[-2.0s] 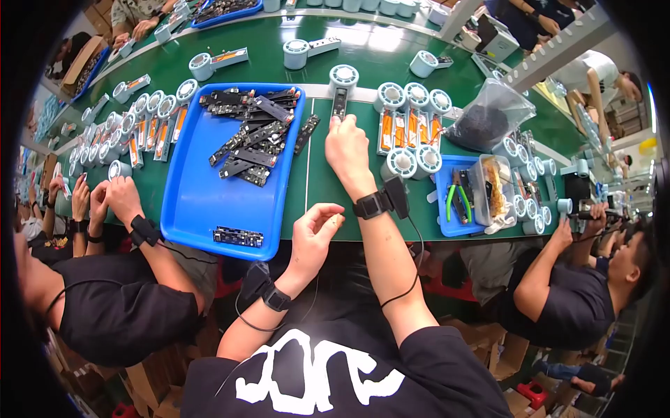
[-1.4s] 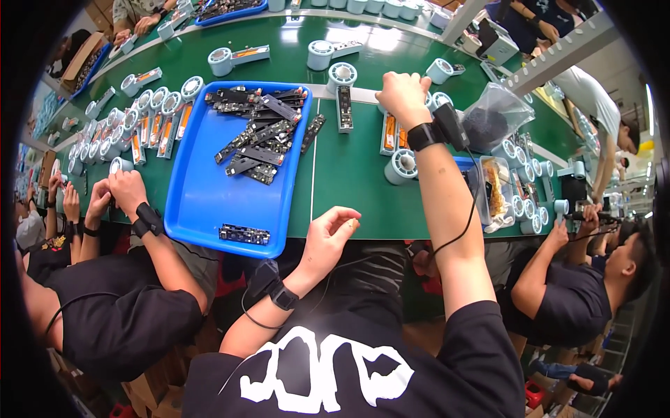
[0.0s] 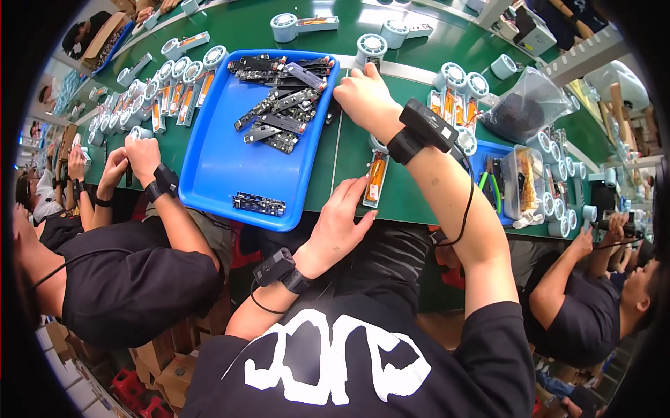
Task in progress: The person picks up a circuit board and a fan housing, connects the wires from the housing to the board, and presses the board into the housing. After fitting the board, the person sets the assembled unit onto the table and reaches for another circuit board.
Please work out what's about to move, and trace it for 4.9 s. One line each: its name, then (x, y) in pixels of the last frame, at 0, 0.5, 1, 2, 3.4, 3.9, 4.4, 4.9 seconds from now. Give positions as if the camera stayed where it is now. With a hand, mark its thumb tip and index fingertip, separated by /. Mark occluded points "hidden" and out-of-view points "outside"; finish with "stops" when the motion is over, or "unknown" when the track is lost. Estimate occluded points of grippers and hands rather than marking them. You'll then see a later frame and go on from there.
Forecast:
light blue fan housing with orange battery: (377, 167) (383, 156) (383, 150) stops
narrow black circuit board: (333, 111) (364, 144) (351, 201) (353, 195) (357, 183) (356, 187) (384, 191) (407, 185)
left hand: (370, 212)/(366, 177) (367, 214)/(360, 182) (351, 196)/(348, 174) (356, 196)/(351, 168) (354, 193)/(360, 173) (355, 196)/(358, 176) (361, 180)/(355, 159) (358, 167)/(361, 160)
right hand: (354, 101)/(352, 104) (382, 169)/(394, 164) (377, 188)/(380, 175) (365, 177)/(365, 169) (366, 182)/(372, 172) (370, 184)/(375, 169) (391, 208)/(393, 185) (408, 196)/(408, 178)

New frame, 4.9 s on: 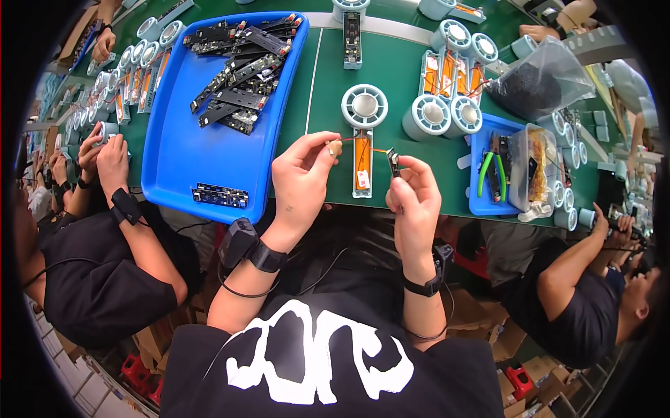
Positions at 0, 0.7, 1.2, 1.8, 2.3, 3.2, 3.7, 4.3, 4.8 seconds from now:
light blue fan housing with orange battery: (363, 130) (363, 130) (363, 130) (363, 130) (363, 130) (363, 130) (363, 130) (380, 138) (383, 143)
left hand: (335, 145)/(338, 136) (364, 155)/(365, 148) (362, 153)/(363, 147) (365, 158)/(369, 152) (369, 161)/(371, 154) (370, 164)/(379, 155) (375, 166)/(384, 158) (381, 181)/(380, 172) (379, 192)/(375, 185)
right hand: (397, 180)/(397, 157) (394, 170)/(392, 149) (388, 177)/(392, 150) (387, 180)/(393, 158) (392, 178)/(395, 156) (379, 172)/(389, 158) (382, 174)/(394, 159) (388, 162)/(391, 171) (389, 172)/(388, 181)

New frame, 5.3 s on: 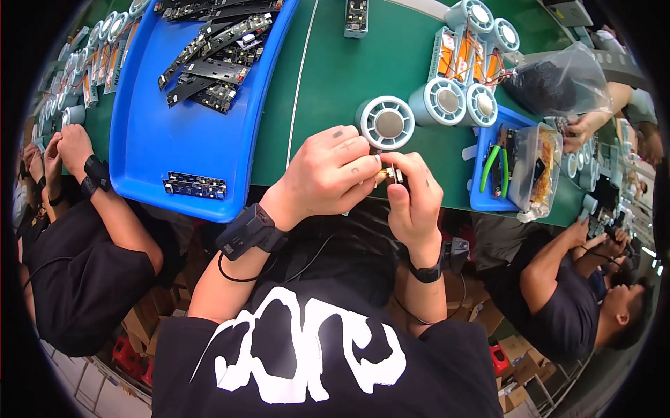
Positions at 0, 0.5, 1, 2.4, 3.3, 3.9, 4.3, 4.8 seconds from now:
light blue fan housing with orange battery: (384, 133) (384, 133) (384, 133) (384, 133) (384, 133) (384, 133) (377, 152) (367, 130)
narrow black circuit board: (395, 177) (395, 169) (396, 166) (419, 242) hidden hidden hidden hidden
left hand: (376, 174)/(365, 170) (377, 173)/(362, 174) (377, 171)/(361, 172) (366, 151)/(371, 144) (315, 105)/(321, 94) (323, 106)/(334, 95) (368, 207)/(371, 174) (192, 189)/(190, 174)
right hand: (384, 177)/(387, 162) (397, 170)/(385, 162) (399, 164)/(387, 159) (422, 227)/(404, 222) (364, 122)/(362, 125) (415, 186)/(412, 176) (419, 229)/(438, 203) (330, 180)/(391, 135)

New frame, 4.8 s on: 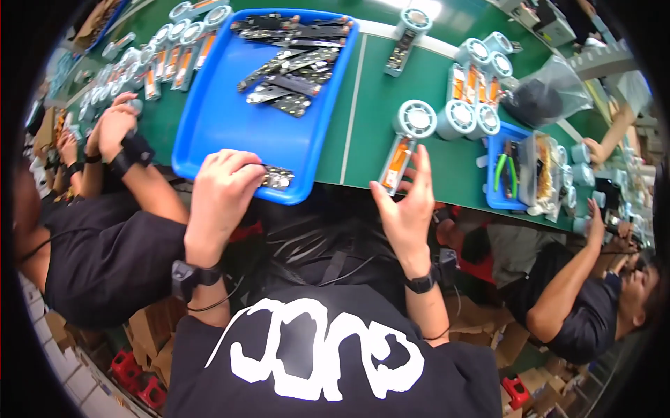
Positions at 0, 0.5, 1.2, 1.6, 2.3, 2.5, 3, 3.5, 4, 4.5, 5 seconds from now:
narrow black circuit board: (272, 182) (272, 175) (262, 167) (274, 178) (370, 158) (375, 165) (372, 167) (347, 160) (357, 142) (366, 160) (364, 157)
left hand: (258, 180)/(259, 166) (257, 177)/(254, 169) (249, 173)/(250, 168) (286, 175)/(272, 174) (376, 155)/(371, 130) (379, 164)/(375, 139) (372, 158)/(378, 138) (351, 159)/(340, 127) (367, 160)/(365, 151) (372, 164)/(372, 142) (370, 163)/(370, 141)
right hand: (375, 185)/(423, 147) (398, 166)/(412, 147) (398, 160)/(400, 153) (392, 151)/(393, 140) (392, 152)/(396, 144) (392, 154)/(397, 147) (391, 154)/(397, 149) (380, 151)/(388, 147) (391, 152)/(397, 150) stops

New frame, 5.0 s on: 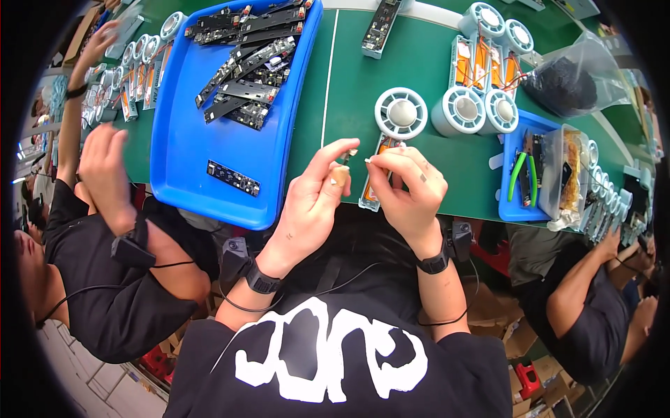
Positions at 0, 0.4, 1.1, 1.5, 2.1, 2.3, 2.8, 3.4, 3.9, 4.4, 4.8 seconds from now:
narrow black circuit board: (341, 165) (351, 166) (354, 168) (357, 172) (347, 169) (354, 172) (355, 197) (416, 193) (418, 190) (418, 193) (416, 180)
left hand: (347, 173)/(349, 142) (357, 177)/(361, 149) (357, 175)/(364, 153) (356, 179)/(365, 159) (352, 182)/(355, 151) (352, 183)/(357, 154) (343, 177)/(349, 152) (389, 173)/(397, 161) (387, 168)/(397, 153) (388, 170)/(395, 160) (387, 169)/(395, 164)
right hand: (370, 159)/(376, 157) (368, 158)/(376, 156) (367, 165)/(375, 159) (368, 167)/(377, 159) (383, 189)/(399, 171) (383, 188)/(396, 173) (359, 200)/(367, 180) (420, 187)/(421, 172) (419, 181)/(421, 155) (414, 186)/(421, 157) (406, 192)/(419, 163)

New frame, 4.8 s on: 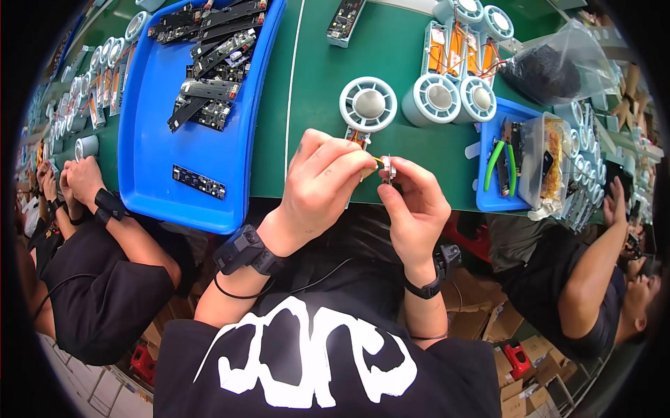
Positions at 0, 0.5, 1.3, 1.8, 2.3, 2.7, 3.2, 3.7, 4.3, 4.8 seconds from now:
narrow black circuit board: (388, 173) (387, 180) (392, 180) (389, 181) (388, 180) (387, 180) (383, 185) (362, 181) (357, 142) (399, 157)
left hand: (358, 164)/(366, 159) (364, 173)/(365, 165) (362, 172)/(367, 166) (364, 173)/(365, 168) (359, 173)/(363, 167) (360, 175)/(363, 168) (367, 182)/(373, 167) (342, 180)/(343, 148) (351, 170)/(349, 147) (373, 159)/(372, 151)
right hand: (379, 187)/(391, 156) (377, 195)/(387, 167) (383, 192)/(387, 167) (379, 195)/(382, 169) (378, 192)/(384, 168) (373, 193)/(381, 168) (369, 209)/(375, 178) (366, 192)/(367, 166) (358, 146)/(350, 117) (396, 170)/(398, 142)

